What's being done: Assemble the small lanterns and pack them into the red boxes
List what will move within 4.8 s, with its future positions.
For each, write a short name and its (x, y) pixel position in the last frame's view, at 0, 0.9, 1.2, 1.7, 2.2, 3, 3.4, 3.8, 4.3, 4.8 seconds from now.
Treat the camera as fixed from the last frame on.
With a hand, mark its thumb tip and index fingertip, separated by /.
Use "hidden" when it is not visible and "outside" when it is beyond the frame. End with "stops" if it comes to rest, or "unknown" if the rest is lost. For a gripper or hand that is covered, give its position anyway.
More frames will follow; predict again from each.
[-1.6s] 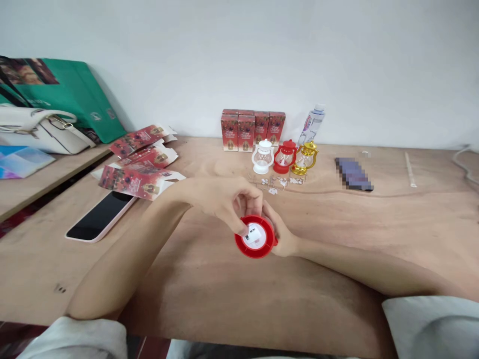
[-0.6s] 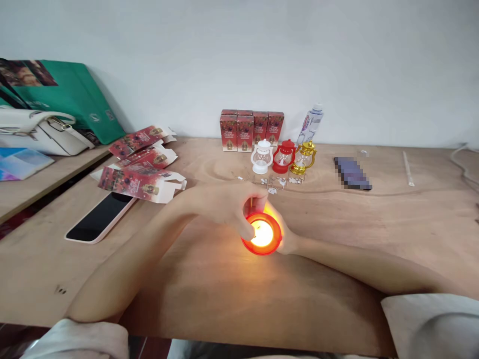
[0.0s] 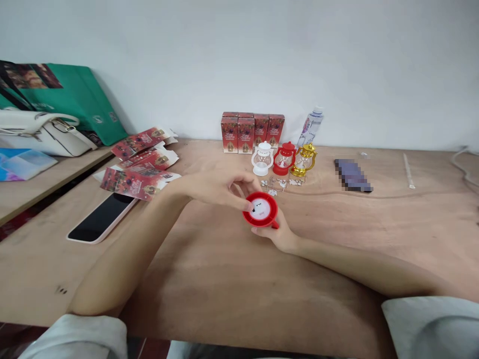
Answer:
red mini lantern: (262, 210) (272, 195) (271, 196) (269, 196) (268, 197) (257, 211) (255, 217) (259, 214) (262, 207) (258, 216)
tiny clear plastic battery tab: hidden hidden hidden hidden hidden (252, 196) (250, 203) (260, 206) (259, 209) (258, 212)
left hand: (257, 213)/(261, 206) (241, 184)/(241, 185) (239, 183)/(240, 186) (241, 187)/(240, 185) (238, 184)/(236, 184) (247, 194)/(252, 200) (250, 200)/(251, 208) (253, 200)/(254, 206) (258, 197)/(256, 204) (256, 208)/(253, 213)
right hand: (249, 229)/(254, 209) (256, 211)/(261, 199) (254, 212)/(260, 200) (254, 214)/(260, 200) (254, 216)/(258, 201) (246, 230)/(250, 209) (246, 234)/(251, 212) (247, 230)/(252, 210) (248, 225)/(252, 204) (247, 232)/(253, 210)

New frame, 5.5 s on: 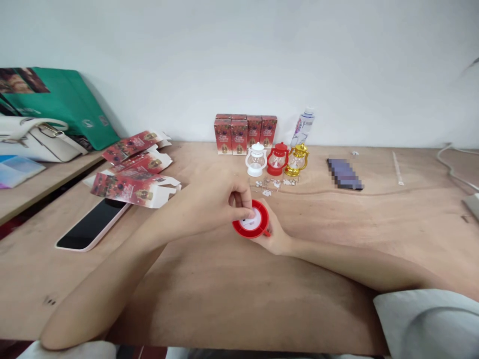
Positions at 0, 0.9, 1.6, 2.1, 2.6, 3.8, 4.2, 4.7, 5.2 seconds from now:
red mini lantern: (251, 219) (252, 214) (251, 218) (250, 207) (250, 196) (247, 204) (249, 205) stops
left hand: (250, 211)/(245, 217) (245, 207)/(244, 210) (250, 209)/(249, 198) (243, 206)/(250, 198) (237, 205)/(251, 192) (228, 180)/(230, 180) (226, 161)/(232, 155) (232, 166)/(240, 162) (225, 186)/(222, 190)
right hand: (241, 234)/(247, 212) (242, 230)/(246, 208) (242, 233)/(246, 212) (246, 213)/(255, 197) (256, 207)/(256, 197) (236, 226)/(246, 196) stops

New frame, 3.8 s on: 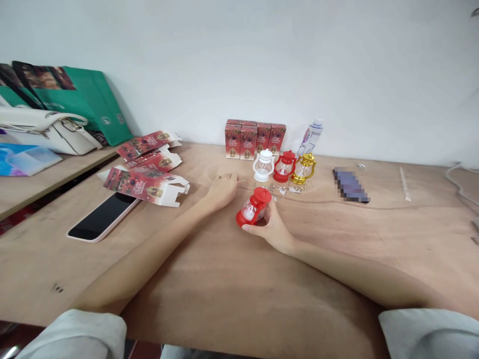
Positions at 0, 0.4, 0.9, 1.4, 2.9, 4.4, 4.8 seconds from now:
thin wire lantern handle: hidden (241, 161) (246, 165) hidden (236, 179) (247, 185) (246, 184)
left hand: (235, 182)/(237, 183) (237, 164)/(243, 159) (244, 169)/(251, 166) (233, 188)/(230, 192) (241, 174)/(239, 179) (252, 178)/(246, 184) (251, 177)/(244, 182)

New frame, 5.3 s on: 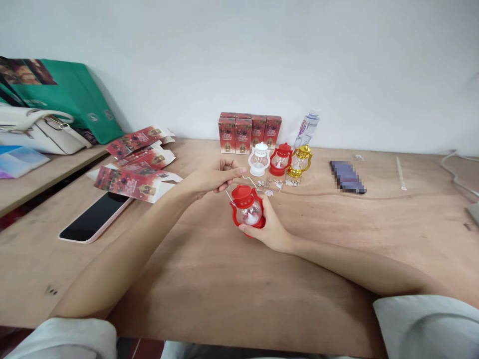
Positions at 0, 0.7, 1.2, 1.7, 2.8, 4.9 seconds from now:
thin wire lantern handle: (240, 179) (239, 179) (235, 178) (239, 175) (239, 183) (259, 210)
left hand: (245, 172)/(239, 178) (244, 172)/(238, 177) (242, 169)/(235, 175) (238, 166)/(234, 171) (242, 169)/(237, 173) (172, 185)/(172, 169)

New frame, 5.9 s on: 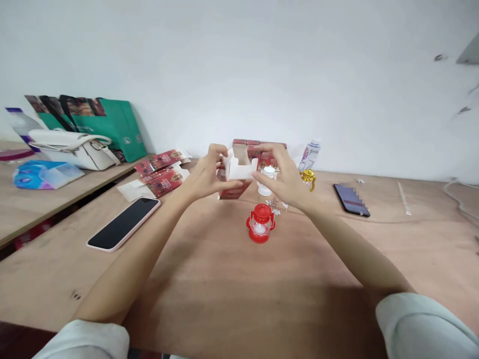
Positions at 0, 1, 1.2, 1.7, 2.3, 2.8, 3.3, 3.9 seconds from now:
red printed cardboard box: (237, 174) (245, 182) (244, 181) (240, 187) (243, 190) stops
left hand: (241, 185)/(231, 155) (250, 198)/(249, 174) (250, 190)/(253, 154) (250, 196)/(251, 157) (250, 196)/(256, 175) (252, 201)/(250, 162) (253, 202)/(249, 161) (252, 198)/(241, 163)
right hand: (255, 174)/(254, 156) (252, 174)/(263, 175) (257, 167)/(253, 159) (257, 172)/(247, 162) (256, 164)/(246, 160) (252, 175)/(253, 167) (251, 180)/(254, 181) (250, 179)/(249, 170)

